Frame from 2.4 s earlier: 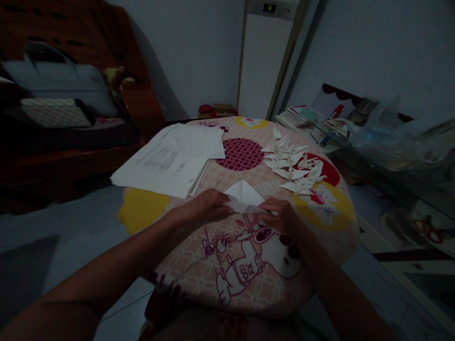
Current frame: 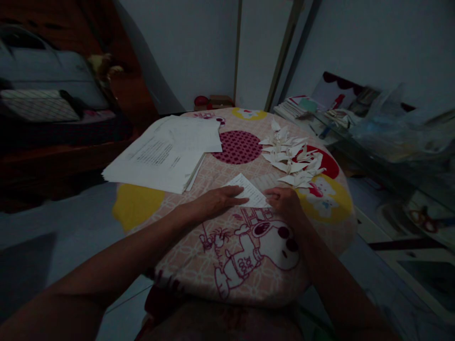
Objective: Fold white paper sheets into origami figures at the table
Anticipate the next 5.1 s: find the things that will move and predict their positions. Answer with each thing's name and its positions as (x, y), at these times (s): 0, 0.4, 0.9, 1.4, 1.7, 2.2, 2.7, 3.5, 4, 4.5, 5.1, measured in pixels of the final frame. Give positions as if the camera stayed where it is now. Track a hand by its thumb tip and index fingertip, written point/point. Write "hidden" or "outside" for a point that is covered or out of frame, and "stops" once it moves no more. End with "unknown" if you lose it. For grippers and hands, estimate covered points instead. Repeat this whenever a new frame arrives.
square white paper sheet: (244, 192) (243, 190) (244, 191) (244, 190) (241, 190) (238, 193) (238, 193) (244, 197) (239, 176) (241, 200) (242, 199)
left hand: (231, 202)/(247, 201) (230, 203)/(247, 203) (230, 204)/(246, 206) (230, 204)/(247, 206) (226, 208)/(241, 208) (201, 209)/(215, 210) (190, 194)/(197, 196) (236, 192)/(240, 169) (229, 168)/(229, 165) (221, 184)/(220, 165) (245, 231)/(250, 205)
right hand: (268, 200)/(263, 194) (258, 197)/(254, 197) (259, 206)/(256, 206) (262, 203)/(259, 203) (254, 205)/(250, 201) (254, 205)/(251, 201) (256, 195)/(254, 192) (256, 194)/(251, 185) (266, 190)/(263, 188) (259, 198)/(260, 175) (259, 196)/(261, 187)

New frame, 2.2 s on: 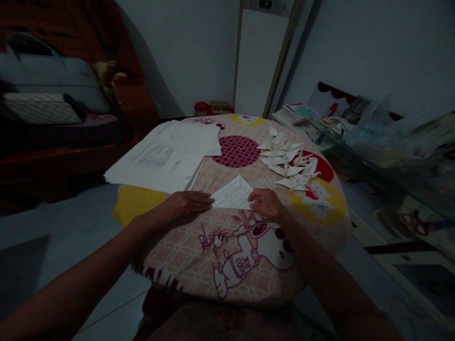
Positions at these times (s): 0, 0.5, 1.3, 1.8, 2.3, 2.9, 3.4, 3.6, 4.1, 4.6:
square white paper sheet: (237, 195) (237, 196) (243, 199) (238, 178) (240, 202) (241, 201) (238, 199) stops
left hand: (201, 211)/(215, 211) (190, 195)/(197, 198) (235, 195)/(239, 172) (229, 171)/(228, 168) (220, 186)/(220, 168) (243, 233)/(248, 207) (231, 228)/(246, 212) (229, 221)/(240, 217) (226, 195)/(223, 197) (222, 186)/(219, 191)
right hand: (252, 207)/(249, 204) (255, 197)/(252, 194) (254, 196)/(250, 188) (263, 192)/(261, 190) (257, 200)/(258, 178) (258, 198)/(259, 190) (261, 231)/(242, 211) (262, 227)/(246, 215) (259, 202)/(261, 205) (261, 193)/(269, 200)

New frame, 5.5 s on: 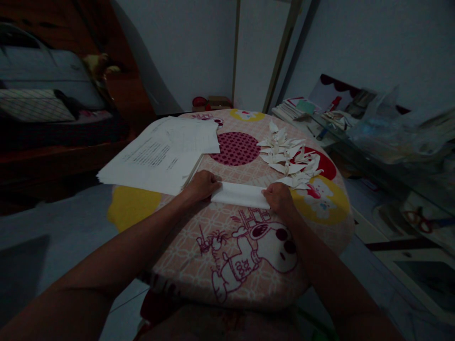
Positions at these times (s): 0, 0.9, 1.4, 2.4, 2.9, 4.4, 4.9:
left hand: (218, 184)/(215, 189) (219, 183)/(215, 189) (222, 183)/(228, 185) (232, 203)/(245, 196) (233, 203)/(245, 196) (224, 204)/(233, 187) (204, 194)/(218, 176)
right hand: (264, 191)/(265, 197) (264, 191)/(266, 199) (264, 192)/(266, 199) (265, 191)/(268, 195) (251, 199)/(247, 201) (251, 208)/(252, 208) (268, 211)/(268, 211)

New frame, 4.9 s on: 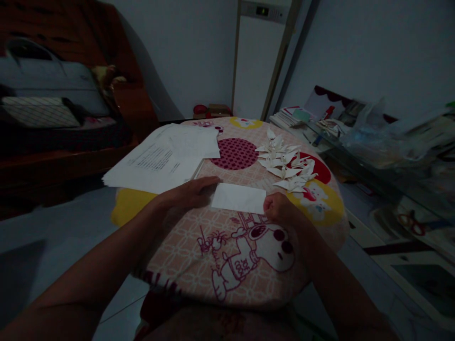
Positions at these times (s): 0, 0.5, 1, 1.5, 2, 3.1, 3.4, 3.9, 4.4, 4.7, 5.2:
square white paper sheet: (239, 198) (238, 197) (240, 188) (244, 201) (244, 218) (246, 200) stops
left hand: (205, 197)/(218, 180) (224, 189)/(227, 176) (234, 186)/(246, 166) (222, 199)/(236, 197) (225, 226)/(242, 224) (224, 198)/(222, 179) (222, 198)/(220, 175) (223, 197)/(221, 175) (223, 197)/(221, 175) (223, 196)/(221, 175) (224, 196)/(232, 181)
right hand: (267, 213)/(266, 213) (256, 205)/(257, 205) (259, 187)/(255, 190) (266, 204)/(263, 205) (269, 221)/(258, 220) (262, 207)/(262, 189) (263, 204)/(259, 196) stops

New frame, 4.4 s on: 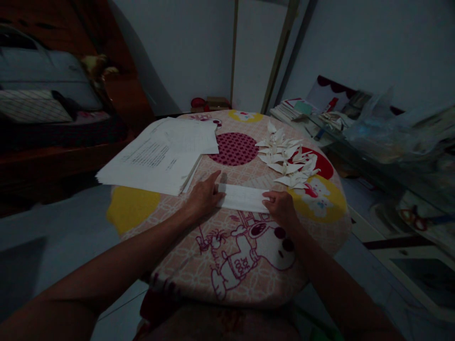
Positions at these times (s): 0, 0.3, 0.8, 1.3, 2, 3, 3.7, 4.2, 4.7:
left hand: (222, 194)/(220, 172) (222, 193)/(220, 172) (223, 193)/(231, 178) (229, 204)/(248, 203) (229, 205)/(246, 205) (242, 209)/(249, 194) (219, 206)/(229, 190) (221, 198)/(227, 180) (243, 204)/(251, 182)
right hand: (264, 201)/(260, 196) (264, 201)/(260, 196) (264, 201)/(261, 195) (268, 201)/(266, 196) (249, 209)/(247, 211) (250, 211)/(254, 211) (255, 212)/(258, 212) (273, 206)/(274, 206) (272, 202)/(272, 205)

